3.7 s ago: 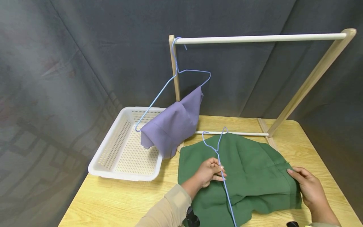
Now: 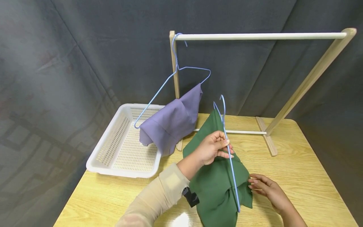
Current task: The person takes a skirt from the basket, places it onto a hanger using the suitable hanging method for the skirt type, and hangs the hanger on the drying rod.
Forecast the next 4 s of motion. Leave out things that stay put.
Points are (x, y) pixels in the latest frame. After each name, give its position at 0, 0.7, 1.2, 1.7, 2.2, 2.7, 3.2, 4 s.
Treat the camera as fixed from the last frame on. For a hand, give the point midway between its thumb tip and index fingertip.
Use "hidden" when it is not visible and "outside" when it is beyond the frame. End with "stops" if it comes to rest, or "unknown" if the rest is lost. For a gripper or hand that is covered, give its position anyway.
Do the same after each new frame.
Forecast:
light blue wire hanger: (227, 140) (228, 139) (227, 139) (228, 138) (229, 138) (231, 139) (231, 138) (240, 133)
dark green skirt: (218, 175) (216, 176) (215, 176) (214, 176) (213, 175) (211, 175) (212, 175) (219, 173)
left hand: (231, 143) (232, 140) (230, 138) (232, 138) (234, 140) (235, 141) (236, 141) (221, 141)
right hand: (256, 179) (247, 182) (244, 181) (240, 181) (235, 183) (233, 184) (236, 186) (249, 184)

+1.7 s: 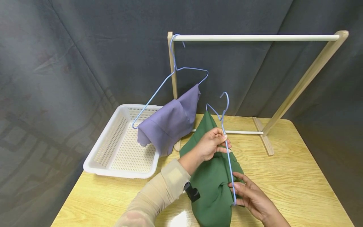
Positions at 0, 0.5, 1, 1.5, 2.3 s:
light blue wire hanger: (226, 138) (227, 138) (228, 139) (228, 138) (237, 133)
left hand: (229, 138) (231, 140) (233, 140) (233, 141) (219, 141)
right hand: (237, 180) (232, 182) (231, 183) (234, 185) (246, 183)

